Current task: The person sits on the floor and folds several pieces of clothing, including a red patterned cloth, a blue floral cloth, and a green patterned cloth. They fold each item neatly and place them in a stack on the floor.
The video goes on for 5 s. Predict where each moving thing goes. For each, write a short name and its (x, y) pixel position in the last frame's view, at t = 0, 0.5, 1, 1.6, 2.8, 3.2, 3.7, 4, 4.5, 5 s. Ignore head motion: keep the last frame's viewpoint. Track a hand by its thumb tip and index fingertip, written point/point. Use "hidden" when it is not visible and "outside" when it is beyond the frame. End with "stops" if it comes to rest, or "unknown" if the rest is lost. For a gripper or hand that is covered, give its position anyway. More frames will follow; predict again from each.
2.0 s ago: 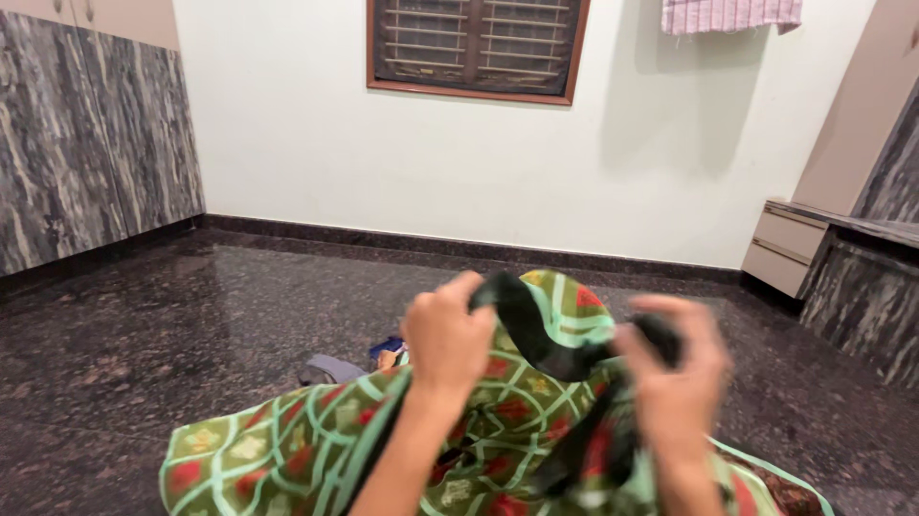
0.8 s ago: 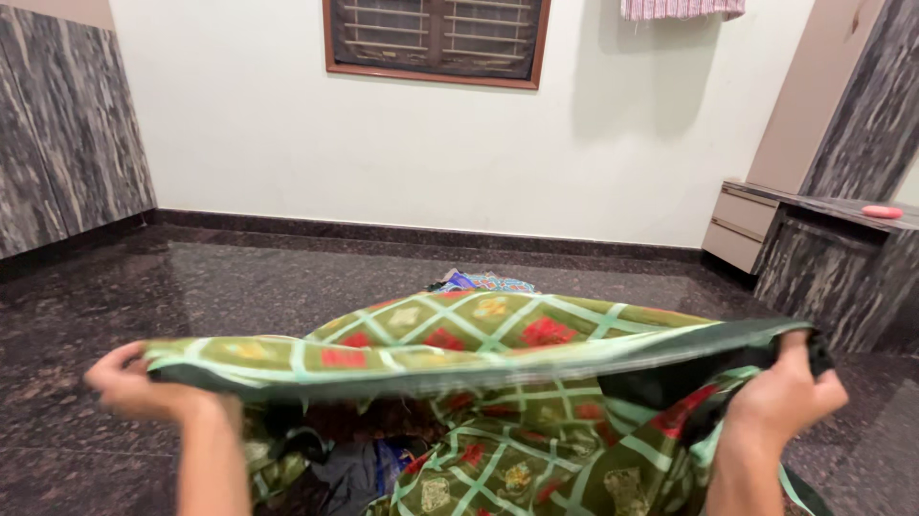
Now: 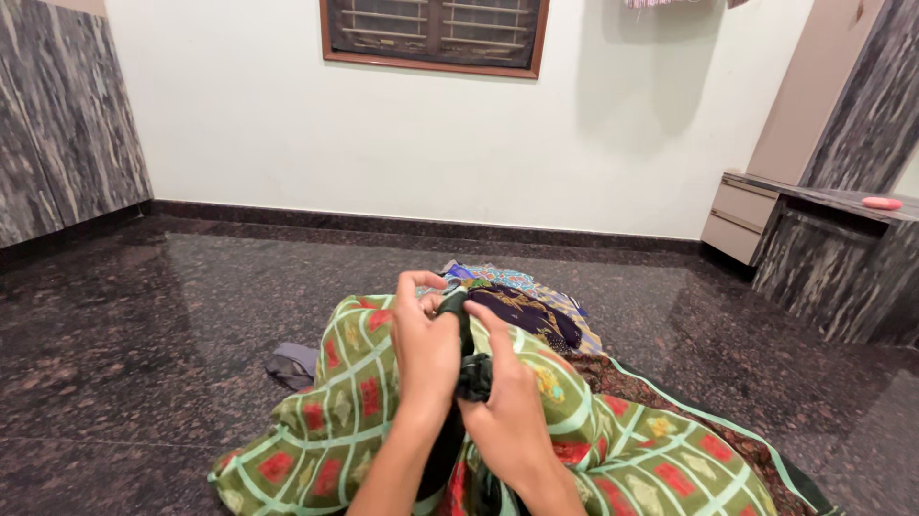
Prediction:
green checked saree with red flowers and dark border: (481, 416) (487, 423) (485, 411) (496, 404) (460, 428) (467, 351) (493, 270) (493, 126) (499, 251) (474, 335)
left hand: (450, 312)/(445, 290) (500, 322)/(488, 337) (365, 315)/(372, 307) (291, 325)/(289, 308) (423, 301)/(417, 299) (404, 223)/(400, 215) (298, 97)/(329, 115) (312, 33)/outside (299, 148)/(314, 114) (350, 241)/(352, 224)
right hand: (468, 388)/(473, 304) (534, 340)/(532, 327) (616, 313)/(621, 337) (734, 316)/(736, 326) (481, 353)/(505, 371) (514, 201)/(516, 194) (614, 119)/(629, 126) (704, 4)/outside (762, 54)/(762, 93) (618, 200)/(628, 215)

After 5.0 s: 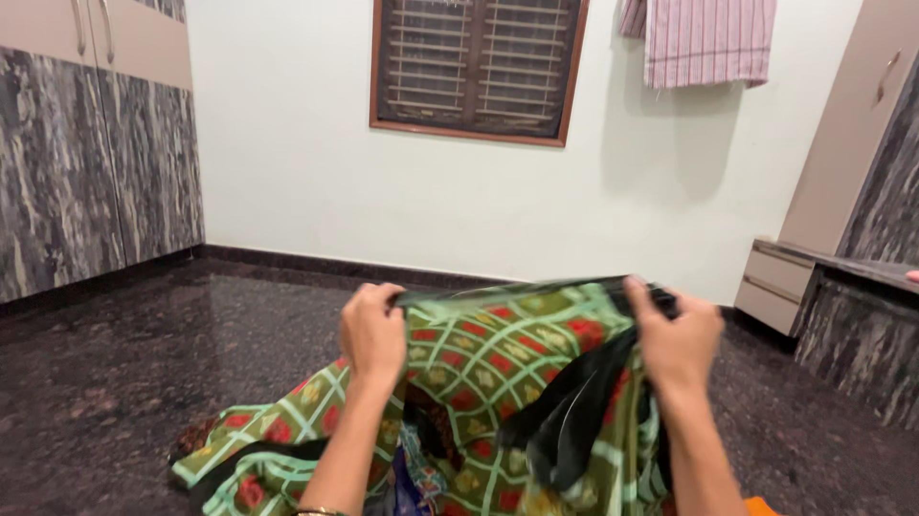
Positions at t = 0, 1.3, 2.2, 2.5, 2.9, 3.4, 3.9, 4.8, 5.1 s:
green checked saree with red flowers and dark border: (503, 401) (522, 419) (463, 436) (512, 430) (541, 428) (545, 441) (509, 437) outside outside
left hand: (393, 305)/(396, 290) (439, 341)/(430, 337) (527, 361)/(535, 354) (456, 341)/(454, 333) (421, 327)/(415, 325) (424, 328)/(426, 331) (447, 304)/(454, 303) (469, 382)/(472, 372) (457, 391)/(468, 370)
right hand: (640, 281)/(649, 295) (688, 319)/(691, 322) (516, 376)/(513, 371) (662, 318)/(675, 332) (766, 325)/(774, 324) (759, 335)/(776, 346) (399, 478)/(415, 422) (494, 381)/(491, 376) (473, 381)/(473, 379)

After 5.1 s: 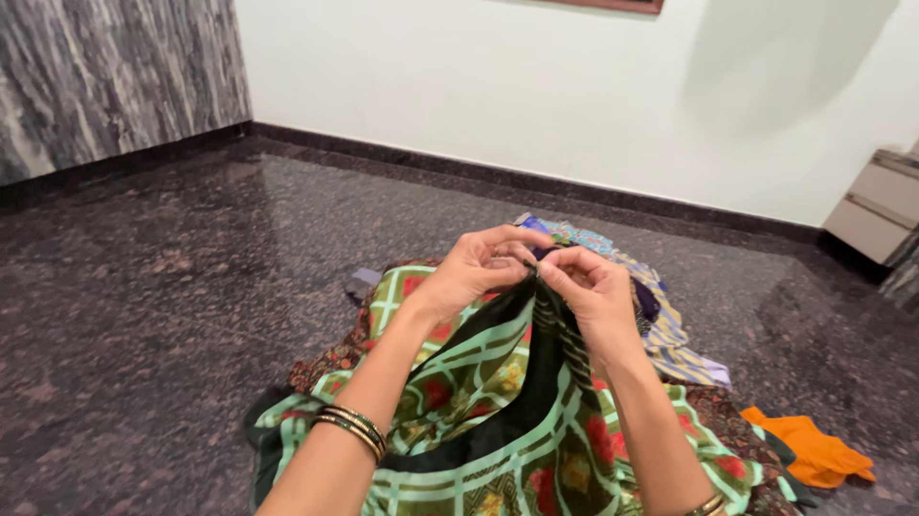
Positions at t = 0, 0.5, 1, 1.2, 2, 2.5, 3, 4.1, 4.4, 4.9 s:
green checked saree with red flowers and dark border: (510, 401) (512, 451) (501, 444) (490, 413) (573, 310) (568, 308) (538, 317) (605, 351) (604, 354) (581, 330)
left hand: (522, 276)/(536, 254) (359, 327)/(363, 321) (255, 306)/(252, 305) (255, 258)/(249, 251) (557, 156)/(561, 149) (577, 166)/(578, 156) (429, 79)/(434, 79) (623, 207)/(626, 210) (633, 206)/(640, 208) (523, 118)/(528, 118)
right hand: (542, 267)/(541, 264) outside/(370, 482) outside (670, 396)/(652, 384) (615, 229)/(639, 203) (551, 202)/(575, 193) (560, 432)/(524, 406) (613, 259)/(598, 222) (606, 268)/(593, 248) (598, 296)/(598, 285)

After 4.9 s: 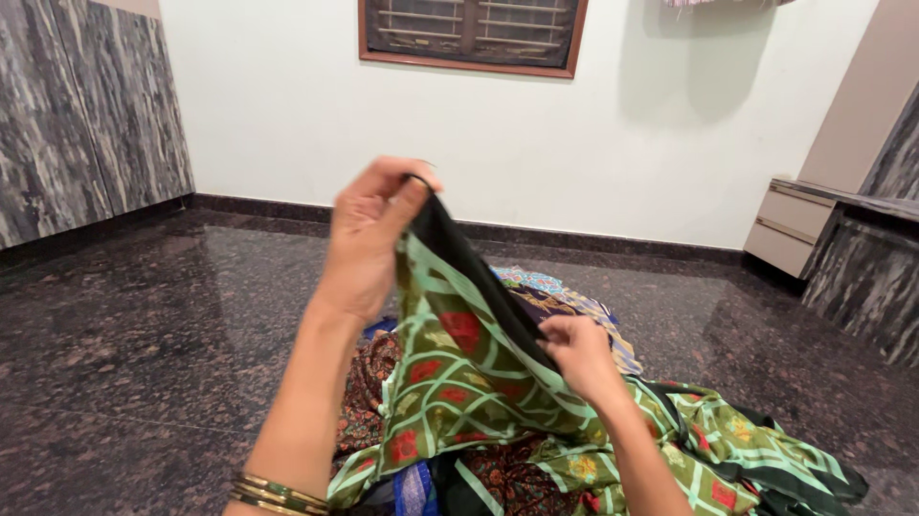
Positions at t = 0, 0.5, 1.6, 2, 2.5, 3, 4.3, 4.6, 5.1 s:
green checked saree with red flowers and dark border: (517, 380) (492, 376) (496, 376) (499, 378) (505, 398) (554, 425) (549, 407) (560, 418) (554, 428)
left hand: (426, 186)/(432, 185) (333, 163)/(340, 162) (271, 192)/(274, 191) (275, 201)/(279, 199) (289, 213)/(297, 229) (541, 346)/(533, 347) (485, 288)/(488, 288) (494, 310)/(493, 310) (506, 335)/(491, 349)
right hand: (539, 341)/(537, 330) (600, 329)/(582, 321) (612, 337)/(612, 329) (613, 336)/(615, 332) (566, 350)/(560, 348) (545, 337)/(541, 334) (547, 346)/(561, 301) (506, 337)/(511, 321) (515, 332)/(517, 328)

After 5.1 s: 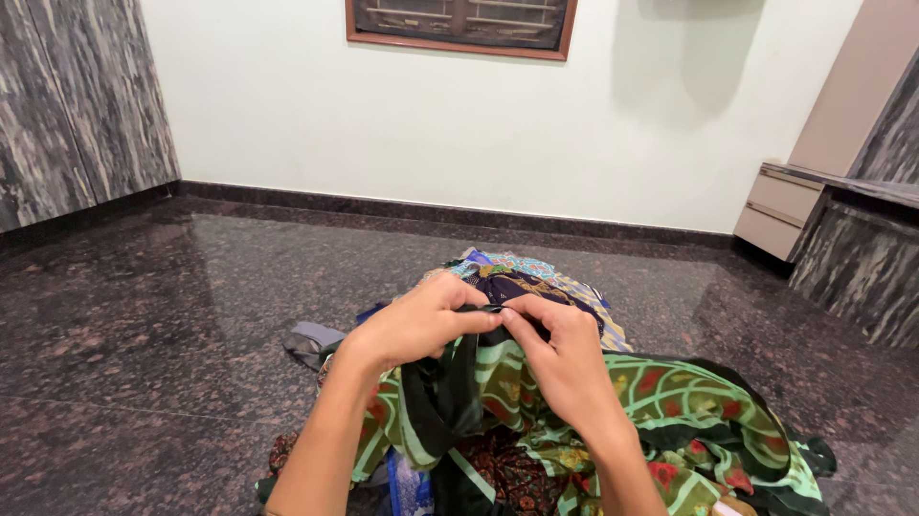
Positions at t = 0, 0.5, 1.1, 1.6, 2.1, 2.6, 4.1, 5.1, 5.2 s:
green checked saree with red flowers and dark border: (546, 409) (510, 375) (477, 383) (485, 388) (483, 383) (490, 382) (483, 387) (484, 400) (485, 400)
left hand: (498, 317)/(483, 331) (359, 202)/(367, 222) (338, 200)/(348, 223) (375, 206)/(384, 225) (392, 210)/(398, 227) (376, 204)/(376, 215) (332, 200)/(338, 215) (276, 209)/(292, 223) (272, 210)/(289, 222)
right hand: (507, 313)/(509, 310) (534, 358)/(535, 335) (486, 391)/(477, 355) (494, 335)/(491, 323) (493, 334)/(519, 324) (542, 324)/(542, 316) (512, 359)/(518, 350) (529, 399)/(530, 391) (537, 381)/(536, 373)

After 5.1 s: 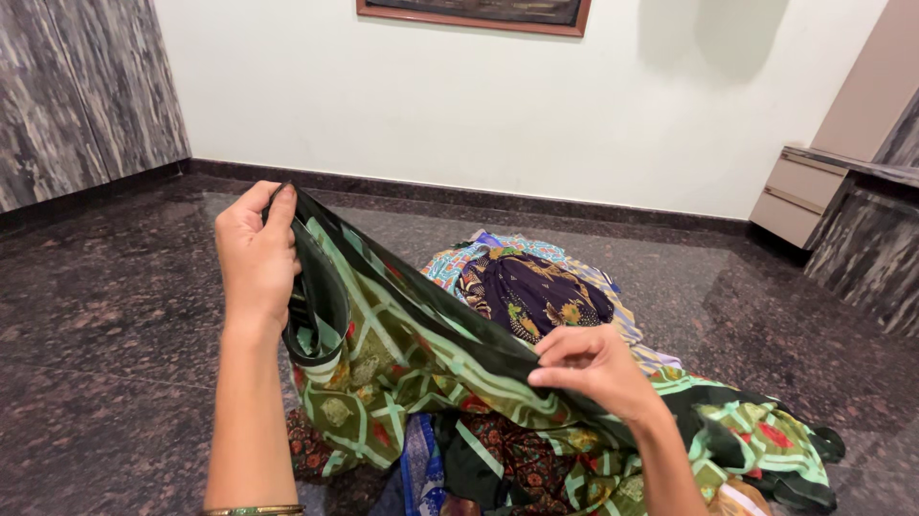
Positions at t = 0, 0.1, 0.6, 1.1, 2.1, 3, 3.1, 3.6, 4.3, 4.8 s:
green checked saree with red flowers and dark border: (495, 380) (496, 379) (501, 362) (505, 375) (508, 367) (505, 374) (505, 375) (513, 380) (500, 368) (502, 376)
left hand: (289, 186)/(305, 200) (285, 187)/(302, 199) (299, 198)/(312, 209) (368, 247)/(356, 233) (218, 217)/(238, 226) (483, 251)/(485, 240) (489, 254)/(489, 243) (444, 237)/(449, 234) (378, 229)/(381, 228) (334, 220)/(344, 224)
right hand: (539, 379)/(541, 372) (548, 362)/(548, 355) (584, 323)/(592, 327) (552, 330)/(546, 327) (685, 354)/(692, 357) (527, 332)/(520, 322) (531, 324)/(526, 321) (564, 355)/(567, 337) (499, 395)/(522, 368) (572, 370)/(573, 356)

